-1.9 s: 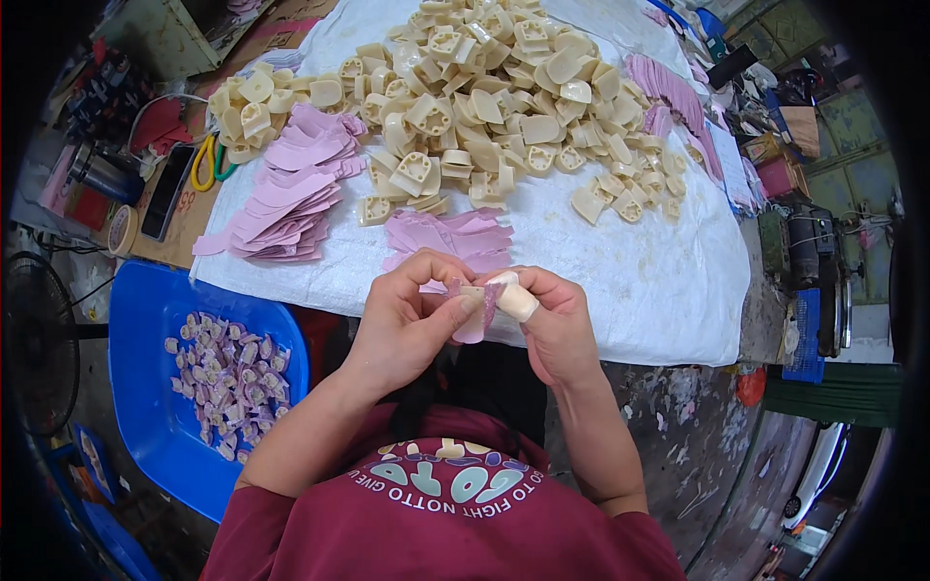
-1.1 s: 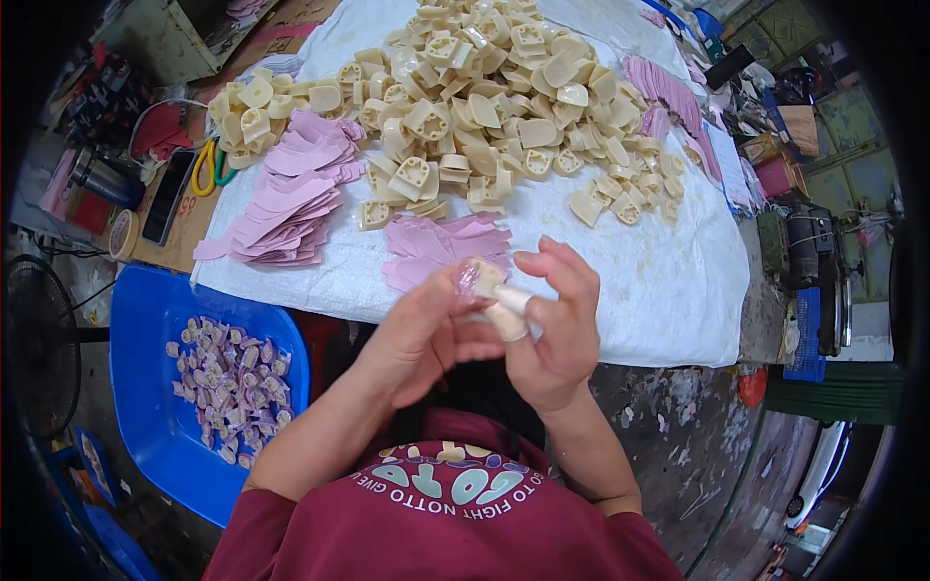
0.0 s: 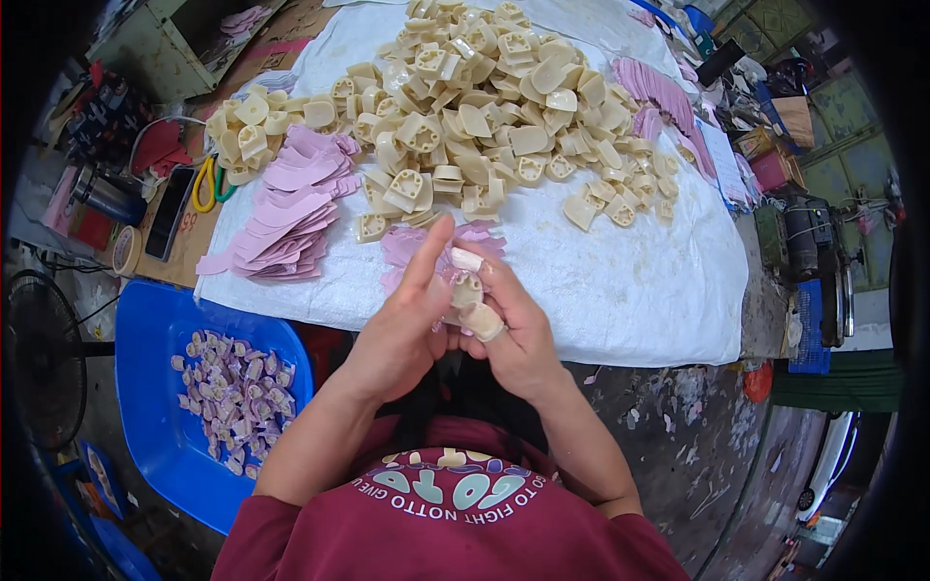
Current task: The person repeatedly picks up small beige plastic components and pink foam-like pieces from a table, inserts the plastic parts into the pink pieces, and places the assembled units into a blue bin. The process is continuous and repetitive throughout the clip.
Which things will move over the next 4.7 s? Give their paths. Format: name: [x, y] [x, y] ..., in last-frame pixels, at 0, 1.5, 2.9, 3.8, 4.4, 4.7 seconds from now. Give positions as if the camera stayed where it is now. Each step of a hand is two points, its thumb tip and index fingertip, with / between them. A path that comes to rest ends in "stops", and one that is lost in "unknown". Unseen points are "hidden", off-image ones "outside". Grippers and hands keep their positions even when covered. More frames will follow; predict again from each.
beige plastic heel with pink wrap: [462, 293] [476, 301] [482, 287] [466, 339] [407, 366] hidden
left hand: [451, 277]/[447, 225] [477, 326]/[471, 277] [473, 303]/[470, 267] [456, 314]/[458, 320] [398, 346]/[397, 354] [246, 360]/[222, 340]
right hand: [466, 310]/[459, 258] [502, 276]/[483, 271] [495, 291]/[474, 309] [489, 322]/[482, 324] [439, 362]/[436, 353] [455, 296]/[457, 282]

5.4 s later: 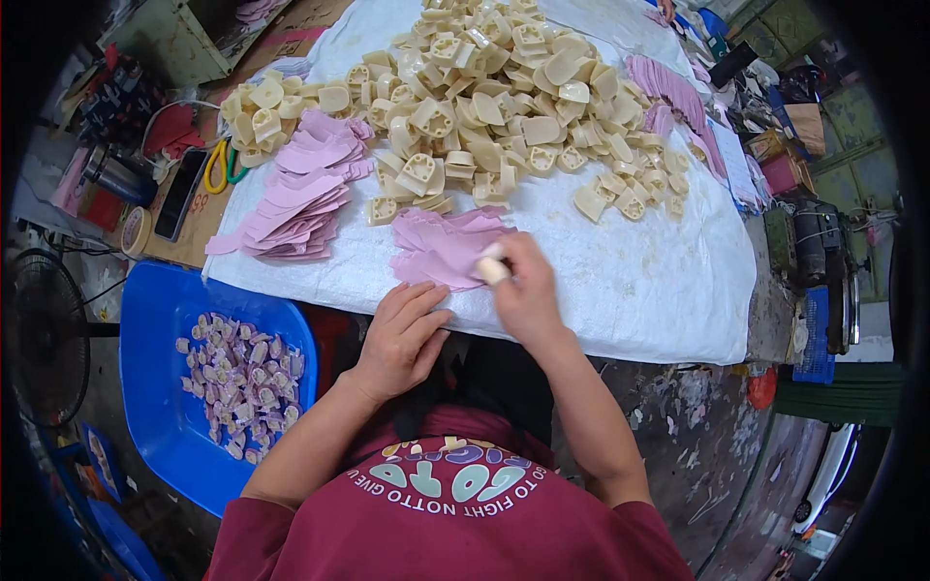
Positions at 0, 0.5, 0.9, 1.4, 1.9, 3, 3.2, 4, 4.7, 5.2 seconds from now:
beige plastic heel block: [590, 202] [590, 202] [612, 232] [636, 267] [468, 308] [483, 291] [487, 298] [490, 299] [467, 304] [484, 302]
pink cover strip: hidden [475, 275] [466, 271] [448, 257] [434, 278] [474, 275] [464, 297] [474, 283] [501, 283] [499, 289]
left hand: [439, 335]/[447, 314] [448, 325]/[445, 280] [431, 257]/[446, 241] [410, 243]/[436, 232] [410, 264]/[455, 245] [450, 286]/[471, 278] [451, 289]/[468, 283] [477, 295]/[485, 281] [458, 328]/[454, 310] [463, 322]/[473, 309]
right hand: [492, 267]/[494, 256] [520, 272]/[534, 261] [581, 204]/[568, 175] [635, 276]/[644, 266] [488, 318]/[502, 303] [505, 313]/[508, 295] [510, 317]/[513, 301] [482, 316]/[501, 309] [522, 316]/[528, 243] [519, 317]/[507, 285]

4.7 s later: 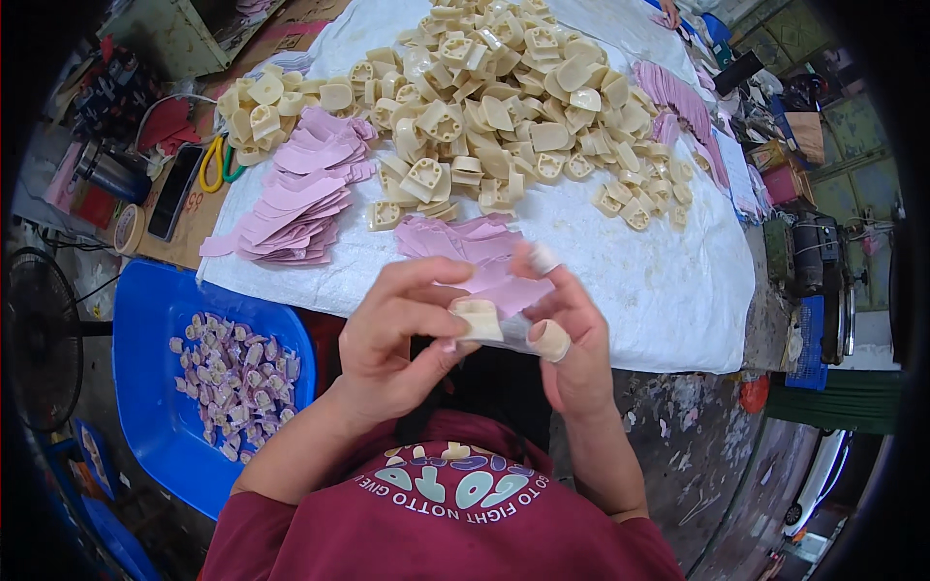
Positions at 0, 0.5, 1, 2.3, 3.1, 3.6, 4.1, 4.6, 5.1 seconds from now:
beige plastic heel block: [475, 320] [492, 316] [495, 303] [472, 305] [455, 291] [483, 310] [497, 301] [482, 316] [493, 304]
pink cover strip: [509, 296] [506, 302] [501, 315] [465, 330] [460, 282] [468, 303] [493, 288] [482, 334] [490, 284]
left hand: [465, 342]/[462, 326] [468, 334]/[480, 323] [471, 317]/[480, 309] [442, 281]/[463, 238] [451, 255]/[445, 215] [469, 322]/[457, 229] [470, 347]/[529, 288] [472, 340]/[469, 298] [499, 319]/[477, 287]
right hand: [530, 332]/[534, 253] [526, 330]/[514, 299] [524, 315]/[504, 295] [490, 308]/[483, 255] [456, 305]/[454, 257] [479, 344]/[474, 269] [513, 301]/[492, 308] [507, 301]/[495, 287] [521, 279]/[499, 265]

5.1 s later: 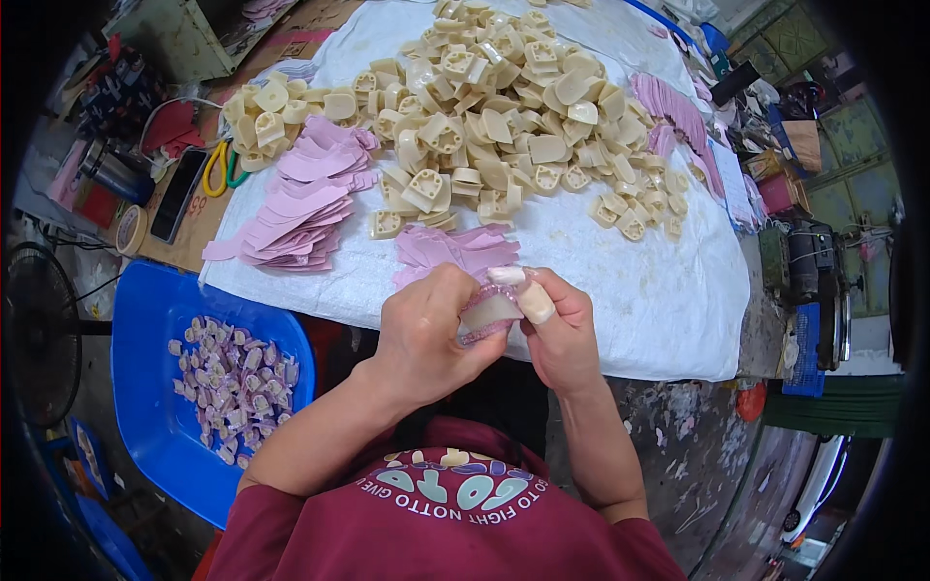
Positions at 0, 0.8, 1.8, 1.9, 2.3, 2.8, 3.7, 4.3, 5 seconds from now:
beige plastic heel block: [604, 214] [604, 214] [604, 214] [604, 214] [604, 214] [604, 214] [601, 241] [599, 259] [484, 336]
pink cover strip: hidden hidden hidden hidden hidden [537, 271] [468, 293] [470, 282] [460, 299]
left hand: [496, 327]/[474, 296] [473, 305]/[476, 260] [220, 329]/[231, 345] [230, 355]/[217, 347] [463, 355]/[459, 333] [388, 317]/[393, 285] [420, 268]/[447, 257] [431, 257]/[460, 249] [434, 288]/[474, 267]
right hand: [517, 289]/[496, 275] [503, 300]/[494, 276] [461, 336]/[465, 319] [474, 315]/[478, 299] [472, 303]/[477, 291] [552, 299]/[558, 292] [611, 227]/[618, 194] [602, 278]/[599, 259] [503, 346]/[517, 330]

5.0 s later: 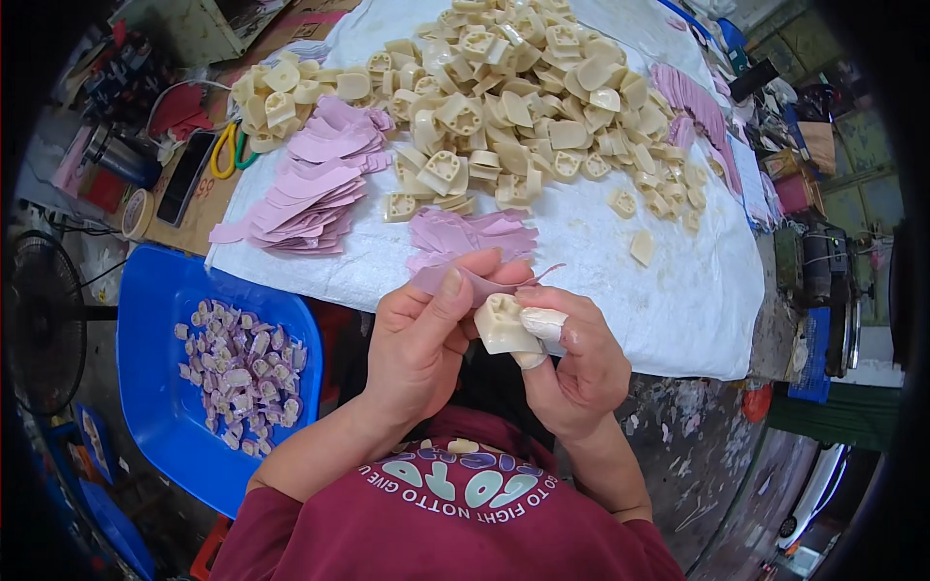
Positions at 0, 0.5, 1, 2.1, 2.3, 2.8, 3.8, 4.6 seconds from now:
beige plastic heel block: [506, 325] [513, 301] [499, 297] [513, 296] [513, 300] [521, 336] [519, 302] [517, 301]
pink cover strip: [480, 285] [484, 277] [489, 285] [501, 281] [501, 284] [539, 311] [529, 313] hidden
left hand: [453, 272]/[495, 252] [470, 281]/[495, 265] [481, 295]/[492, 283] [497, 296]/[504, 286] [497, 297]/[503, 285] [494, 350]/[506, 340] [501, 310]/[506, 295] [490, 305]/[500, 286]
right hand: [522, 336]/[539, 319] [530, 319]/[548, 308] [515, 319]/[520, 303] [499, 312]/[513, 302] [501, 316]/[514, 305] [560, 322]/[547, 291] [542, 321]/[524, 294] [525, 309]/[528, 303]

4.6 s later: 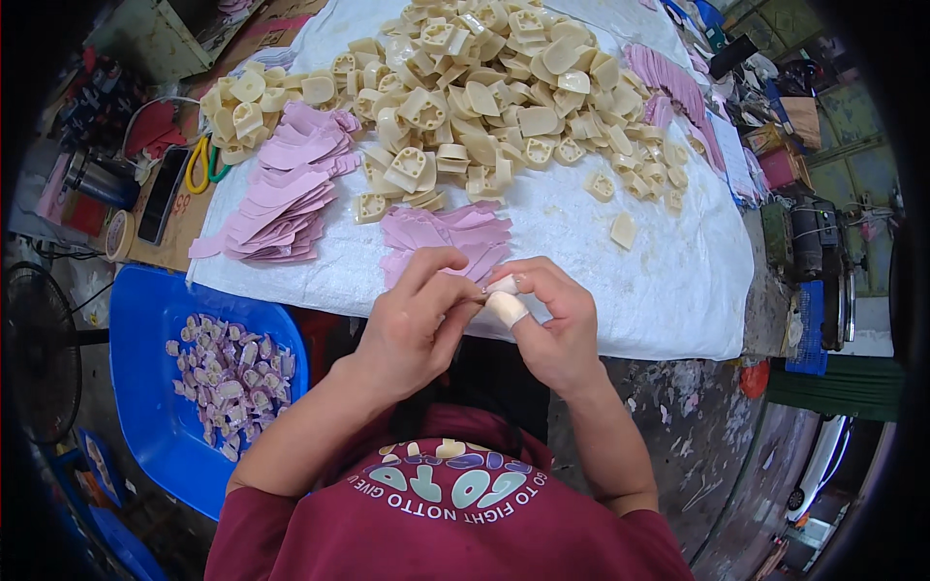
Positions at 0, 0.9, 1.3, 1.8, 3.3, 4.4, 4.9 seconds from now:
beige plastic heel block: [491, 296] [447, 298] [449, 288] [462, 304] [476, 294] hidden hidden
pink cover strip: hidden [450, 276] [433, 306] [446, 300] [475, 274] hidden hidden
left hand: [465, 301]/[474, 282] [433, 261]/[434, 211] [433, 263]/[436, 219] [449, 343]/[423, 221] [495, 309]/[462, 274] [443, 300]/[487, 292] [205, 346]/[189, 336]
right hand: [501, 303]/[504, 297] [452, 292]/[445, 245] [453, 312]/[452, 254] [462, 322]/[448, 265] [515, 269]/[484, 260] [457, 330]/[446, 359] [461, 283]/[459, 260]

